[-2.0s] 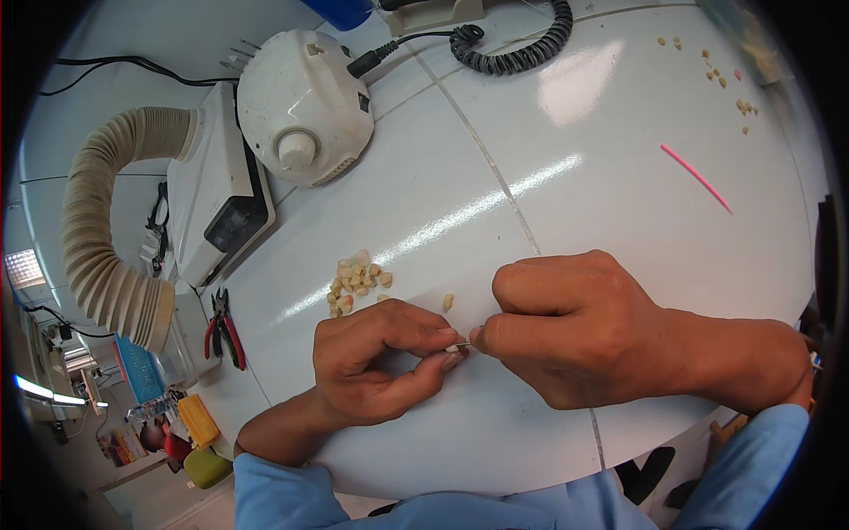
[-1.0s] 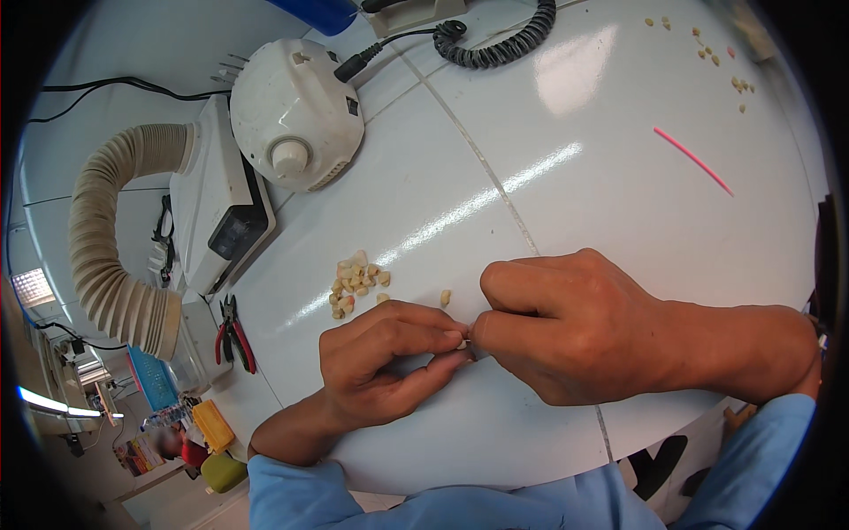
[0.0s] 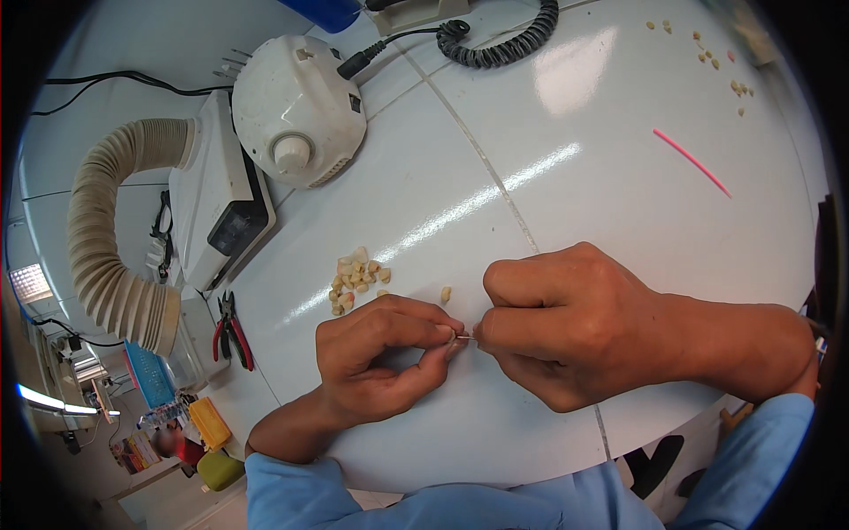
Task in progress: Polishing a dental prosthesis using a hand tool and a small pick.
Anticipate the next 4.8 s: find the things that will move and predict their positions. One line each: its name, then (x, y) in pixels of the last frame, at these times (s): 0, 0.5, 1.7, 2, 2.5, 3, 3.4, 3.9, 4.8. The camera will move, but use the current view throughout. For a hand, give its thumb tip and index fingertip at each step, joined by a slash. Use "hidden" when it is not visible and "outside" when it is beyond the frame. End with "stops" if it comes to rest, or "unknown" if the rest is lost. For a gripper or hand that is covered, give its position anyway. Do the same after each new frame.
small ivory prosthetic tooth: (454, 338) (455, 341) (458, 337) (449, 337) (459, 340) (460, 340) (456, 321) (451, 296) (463, 308)
thin metal pick: (468, 337) (467, 340) (472, 338) (467, 337) (468, 337) (469, 338) (476, 318) (476, 298) (478, 310)
left hand: (444, 347)/(440, 333) (447, 350)/(441, 337) (442, 346)/(445, 328) (439, 342)/(437, 325) (445, 347)/(448, 331) (445, 345)/(449, 332) (445, 329)/(448, 318) (449, 312)/(450, 288) (456, 321)/(461, 305)
right hand: (509, 337)/(522, 340) (507, 341)/(516, 338) (506, 340)/(524, 341) (506, 331)/(512, 335) (499, 344)/(504, 333) (500, 341)/(504, 337) (505, 324)/(503, 322) (501, 300)/(501, 299) (494, 311)/(501, 311)

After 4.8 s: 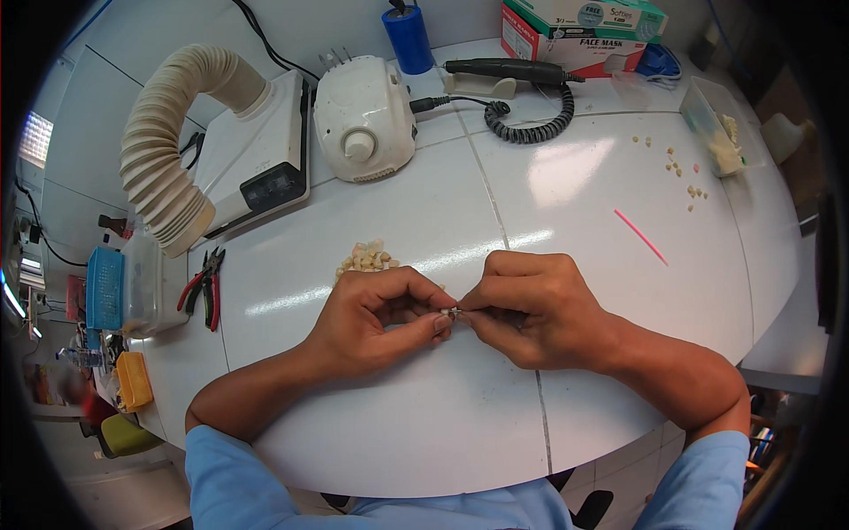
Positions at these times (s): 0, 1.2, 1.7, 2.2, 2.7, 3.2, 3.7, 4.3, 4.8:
left hand: (437, 322)/(445, 310) (436, 327)/(440, 318) (434, 333)/(439, 319) stops
right hand: (474, 315)/(481, 314) (474, 326)/(486, 324) (478, 328)/(476, 330) (478, 328)/(486, 330) (482, 326)/(483, 329) (483, 330)/(486, 333) stops

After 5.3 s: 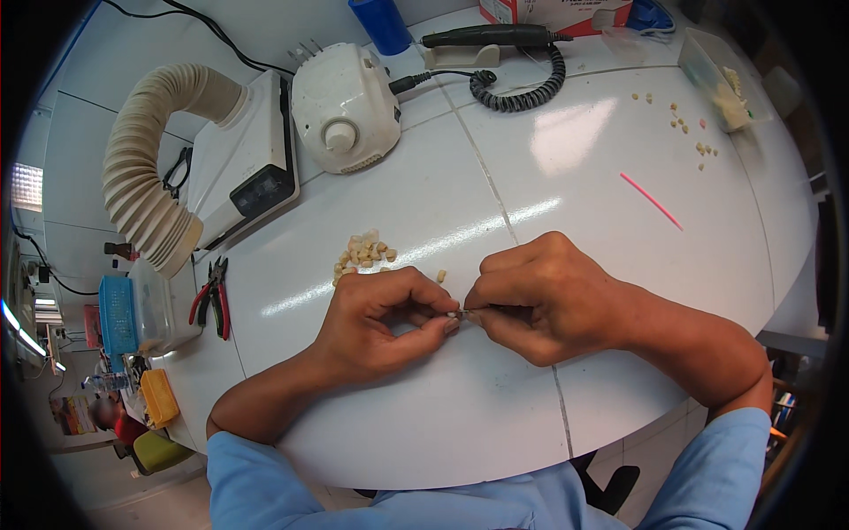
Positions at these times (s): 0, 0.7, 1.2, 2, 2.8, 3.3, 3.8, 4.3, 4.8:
small ivory prosthetic tooth: (452, 314) (452, 313) (439, 294) (439, 294) (444, 302) (447, 305) (450, 308) (453, 314) (442, 309)
thin metal pick: (466, 311) (462, 312) (473, 278) (452, 293) (461, 296) (459, 303) (462, 307) (460, 312) (455, 306)
left hand: (442, 324)/(446, 312) (444, 323)/(448, 308) (432, 305)/(437, 292) (434, 304)/(432, 284) (434, 315)/(429, 295) (441, 317)/(443, 299) (437, 316)/(441, 304) (446, 326)/(448, 312) (438, 321)/(441, 305)
right hand: (494, 310)/(488, 315) (493, 314)/(487, 314) (501, 291)/(492, 290) (473, 301)/(478, 295) (491, 301)/(489, 295) (492, 311)/(487, 304) (486, 307)/(480, 308) (487, 325)/(490, 319) (489, 317)/(496, 313)

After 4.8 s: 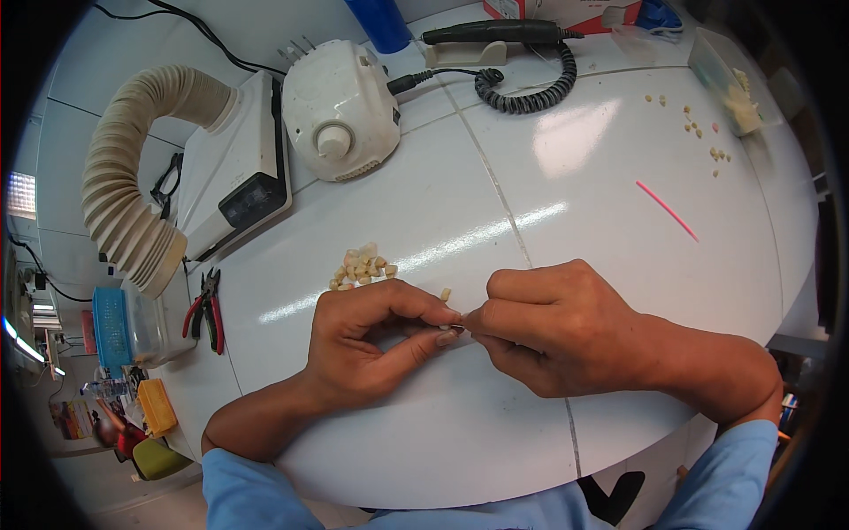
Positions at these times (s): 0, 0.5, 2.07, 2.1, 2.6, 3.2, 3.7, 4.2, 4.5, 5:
small ivory prosthetic tooth: (446, 327) (449, 326) (446, 319) (447, 319) (457, 322) (465, 328) (461, 326) (448, 324) (445, 324) (453, 327)
thin metal pick: (460, 326) (463, 325) (464, 318) (464, 317) (468, 321) (480, 324) (475, 324) (468, 322) stops
right hand: (497, 337)/(504, 334) (496, 335)/(507, 333) (496, 321)/(497, 320) (496, 322)/(498, 321) (500, 326)/(503, 329) (510, 328)/(498, 326) (506, 328)/(500, 327) (498, 325)/(486, 325) stops

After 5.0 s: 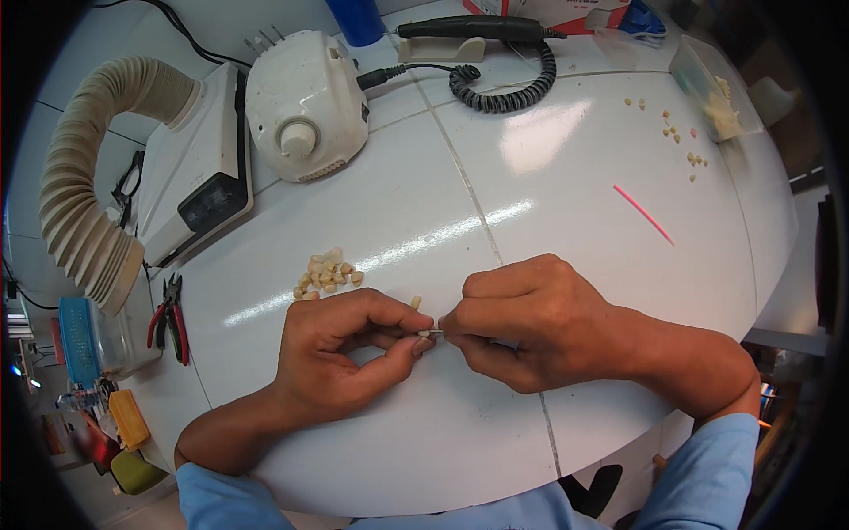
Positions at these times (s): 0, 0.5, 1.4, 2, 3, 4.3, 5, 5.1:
right hand: (468, 334)/(459, 336) (473, 327)/(471, 328) (465, 329)/(463, 332) (462, 328)/(462, 328) (461, 330)/(465, 324) (469, 334)/(482, 337) (469, 338)/(473, 342) (464, 344)/(476, 343)

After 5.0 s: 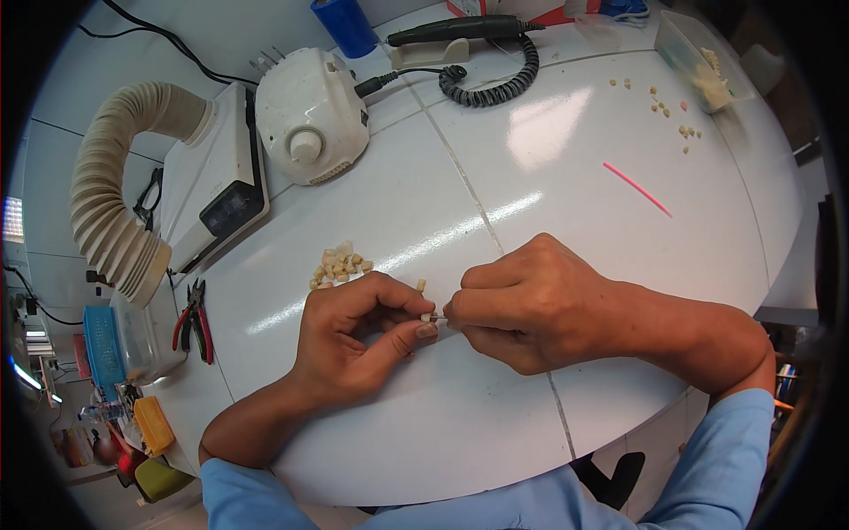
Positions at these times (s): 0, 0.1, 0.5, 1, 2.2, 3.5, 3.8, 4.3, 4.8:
thin metal pick: (442, 318) (439, 318) (440, 314) (447, 299) (440, 305) (439, 323) (439, 322) (438, 298) (451, 290)
left hand: (426, 326)/(422, 309) (427, 327)/(424, 310) (425, 330)/(422, 313) (419, 320)/(417, 297) (411, 319)/(416, 303) (420, 333)/(428, 312) (422, 334)/(425, 317) (417, 334)/(419, 314) (406, 324)/(410, 302)
right hand: (474, 319)/(477, 321) (470, 324)/(480, 322) (466, 316)/(479, 313) (474, 303)/(481, 299) (470, 302)/(470, 304) (474, 324)/(472, 319) (477, 322)/(471, 316) (476, 298)/(474, 295) (476, 302)/(471, 290)

